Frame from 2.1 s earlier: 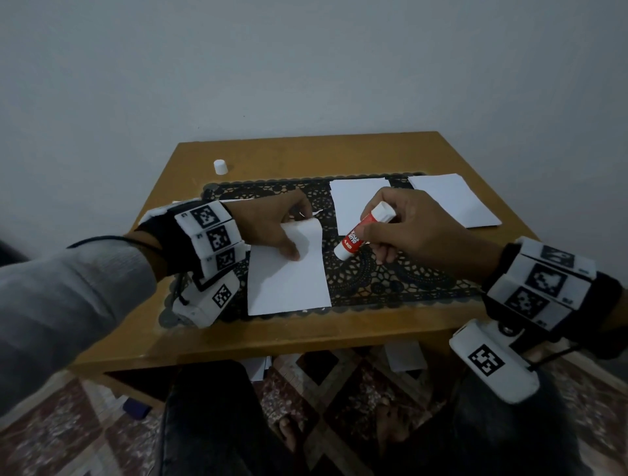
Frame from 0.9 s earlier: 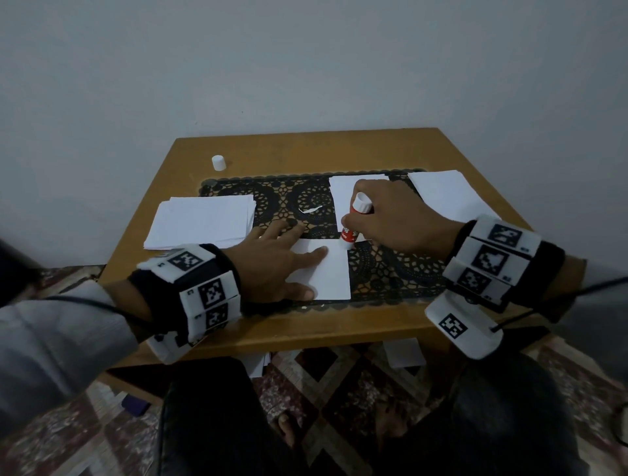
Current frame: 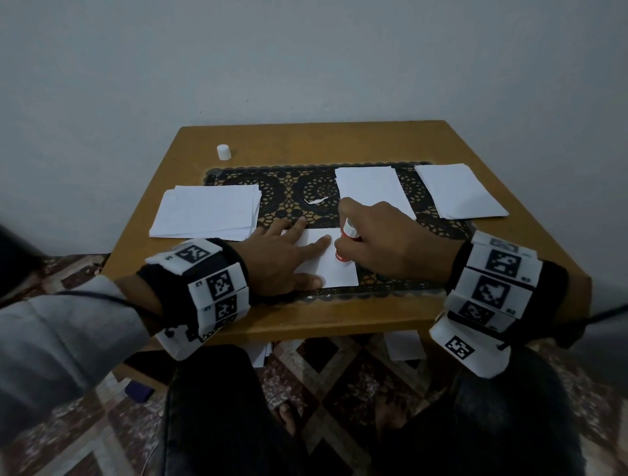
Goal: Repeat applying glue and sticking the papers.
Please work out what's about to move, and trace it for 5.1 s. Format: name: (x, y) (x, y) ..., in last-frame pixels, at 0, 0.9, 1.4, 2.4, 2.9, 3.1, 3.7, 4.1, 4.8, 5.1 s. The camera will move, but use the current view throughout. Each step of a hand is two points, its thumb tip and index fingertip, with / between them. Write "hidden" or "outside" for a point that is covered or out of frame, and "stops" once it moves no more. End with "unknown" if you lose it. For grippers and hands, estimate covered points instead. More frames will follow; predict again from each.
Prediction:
red and white glue stick: (347, 240) (373, 136) stops
white paper sheet: (312, 259) (314, 256) (314, 255) (320, 257) (320, 257) (320, 258) (302, 274) (302, 274) hidden hidden
white paper sheet: (461, 190) (461, 190) (461, 190) (453, 187) (466, 186) (465, 170) (322, 216) (306, 239) (300, 255) (300, 255)
left hand: (323, 283)/(331, 235) (327, 281)/(334, 230) (328, 280)/(335, 227) (327, 283)/(328, 244) (320, 277)/(326, 246) (318, 273)/(324, 248) (277, 203)/(283, 205) (264, 236)/(243, 242) (262, 252)/(244, 266) (262, 254)/(243, 267)
right hand: (332, 239)/(342, 228) (370, 147)/(375, 142) (370, 147)/(379, 136) (452, 216)/(457, 211) (472, 193)/(485, 194) (492, 163)/(506, 163) (375, 189)/(389, 194) (353, 243)/(360, 244) (346, 252)/(357, 256) (345, 251)/(357, 256)

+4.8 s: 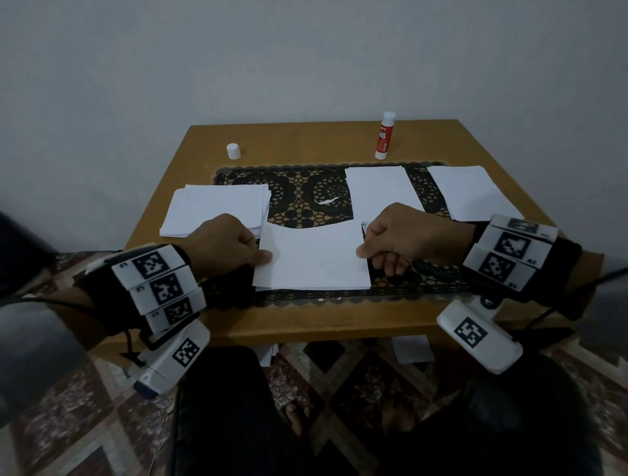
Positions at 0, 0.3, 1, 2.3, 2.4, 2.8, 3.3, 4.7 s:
left hand: (272, 253)/(254, 267) (272, 255)/(253, 268) (281, 277)/(297, 235) (323, 287)/(320, 237) (337, 297)/(338, 249) (304, 306)/(289, 251) (305, 337)/(298, 266) (299, 264)/(303, 219)
right hand: (357, 254)/(368, 259) (357, 254)/(369, 259) (343, 257)/(357, 242) (341, 304)/(335, 252) (348, 301)/(338, 253) (356, 308)/(339, 257) (300, 355)/(299, 275) (341, 274)/(339, 259)

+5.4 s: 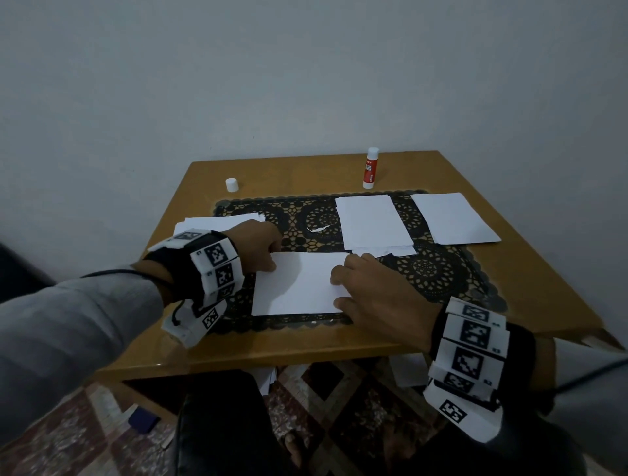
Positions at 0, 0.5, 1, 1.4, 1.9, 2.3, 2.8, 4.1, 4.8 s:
white paper sheet: (304, 283) (239, 187) (205, 238) (205, 238) (202, 238) (208, 236) (227, 229) stops
white paper sheet: (373, 221) (373, 221) (373, 221) (373, 221) (373, 221) (373, 221) (373, 221) (374, 215) (314, 281)
left hand: (275, 262)/(274, 251) (212, 170)/(204, 169) (182, 234)/(176, 219) (188, 268)/(190, 240) (197, 265)/(194, 232) (199, 262)/(198, 236) (241, 222)/(241, 208) (352, 212)/(355, 213) (245, 275)/(270, 287)
right hand: (334, 295)/(330, 277) (291, 204)/(294, 211) (257, 240)/(269, 246) (248, 259)/(249, 232) (235, 274)/(231, 219) (240, 260)/(238, 214) (353, 217)/(355, 206) (410, 206)/(405, 203) (409, 210)/(407, 207)

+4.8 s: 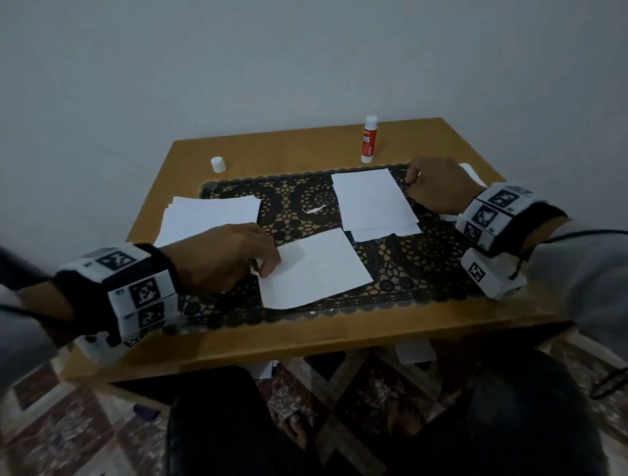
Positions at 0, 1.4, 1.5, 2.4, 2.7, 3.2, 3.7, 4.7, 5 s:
red and white glue stick: (369, 139) (369, 139) (369, 139) (347, 145) (296, 206) (261, 228) (282, 214) (270, 225) (304, 219)
white paper sheet: (311, 268) (314, 268) (314, 266) (304, 261) (302, 267) stops
left hand: (235, 264)/(264, 276) (299, 310)/(323, 254) (305, 307)/(322, 255) (313, 326)/(318, 265) (319, 335)/(321, 268) (320, 336)/(322, 267) (322, 335)/(322, 268) (312, 319)/(320, 271) (312, 322)/(323, 272)
right hand: (412, 184)/(410, 182) (410, 187)/(408, 187) (409, 176)/(408, 177) (347, 162)/(354, 160) (283, 211)/(291, 204) (250, 238)/(255, 221) (268, 220)/(276, 206) (262, 236)/(265, 219) (292, 232)/(297, 215)

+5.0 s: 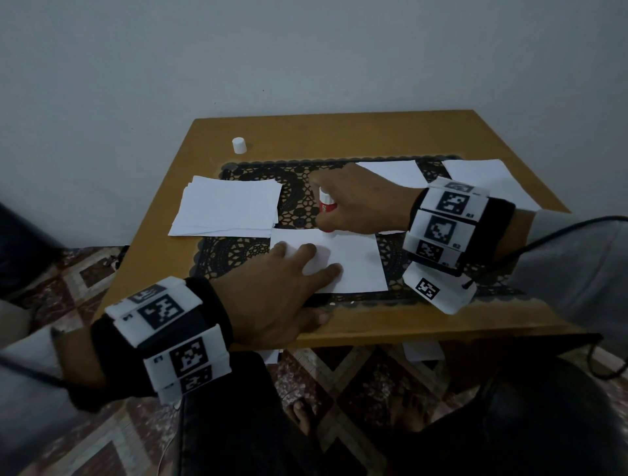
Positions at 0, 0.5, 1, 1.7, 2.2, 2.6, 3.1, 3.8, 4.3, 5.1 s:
red and white glue stick: (328, 207) (377, 204) (371, 210) (387, 261) (430, 202) (410, 206) (340, 197) (335, 217) (365, 261) (409, 232)
white paper sheet: (328, 261) (331, 261) (329, 261) (329, 262) (323, 268) (322, 251) (320, 263) (320, 265) (319, 263) (341, 289)
left hand: (332, 314)/(345, 264) (335, 286)/(350, 250) (333, 273)/(356, 233) (334, 276)/(356, 236) (331, 263)/(328, 237) (305, 244)/(313, 172) (314, 268)/(319, 227) (314, 266)/(320, 228) (316, 260)/(316, 228) (322, 281)/(304, 232)
right hand: (314, 220)/(321, 202) (362, 213)/(371, 198) (359, 219)/(370, 206) (367, 271)/(380, 254) (408, 204)/(427, 198) (392, 206)/(410, 200) (326, 199)/(340, 188) (320, 216)/(338, 206) (346, 268)/(359, 252) (391, 226)/(404, 219)

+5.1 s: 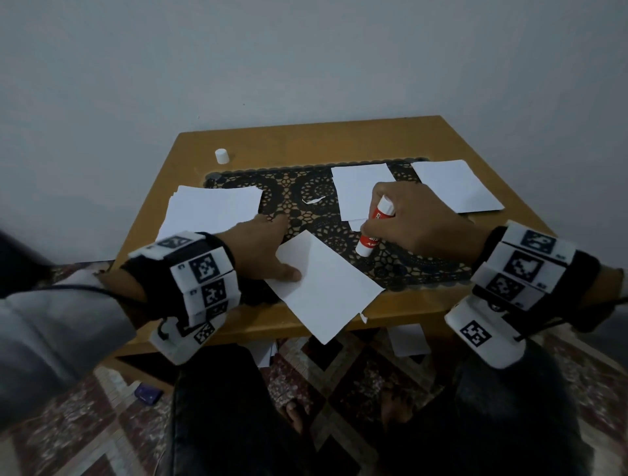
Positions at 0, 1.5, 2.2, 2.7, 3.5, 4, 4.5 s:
red and white glue stick: (375, 226) (338, 214) (348, 230) (387, 135) (376, 133) stops
white paper sheet: (320, 283) (301, 258) (298, 256) (296, 256) (308, 255) stops
left hand: (300, 276)/(283, 233) (308, 271)/(327, 238) (309, 266)/(317, 226) (311, 260)/(314, 216) (311, 262)/(321, 231) (312, 267)/(320, 236) (310, 268)/(318, 239)
right hand: (359, 221)/(371, 215) (323, 215)/(338, 209) (331, 245)/(342, 229) (383, 139)/(389, 132) (398, 148)/(412, 137) (448, 220)/(444, 200) (456, 200)/(468, 205)

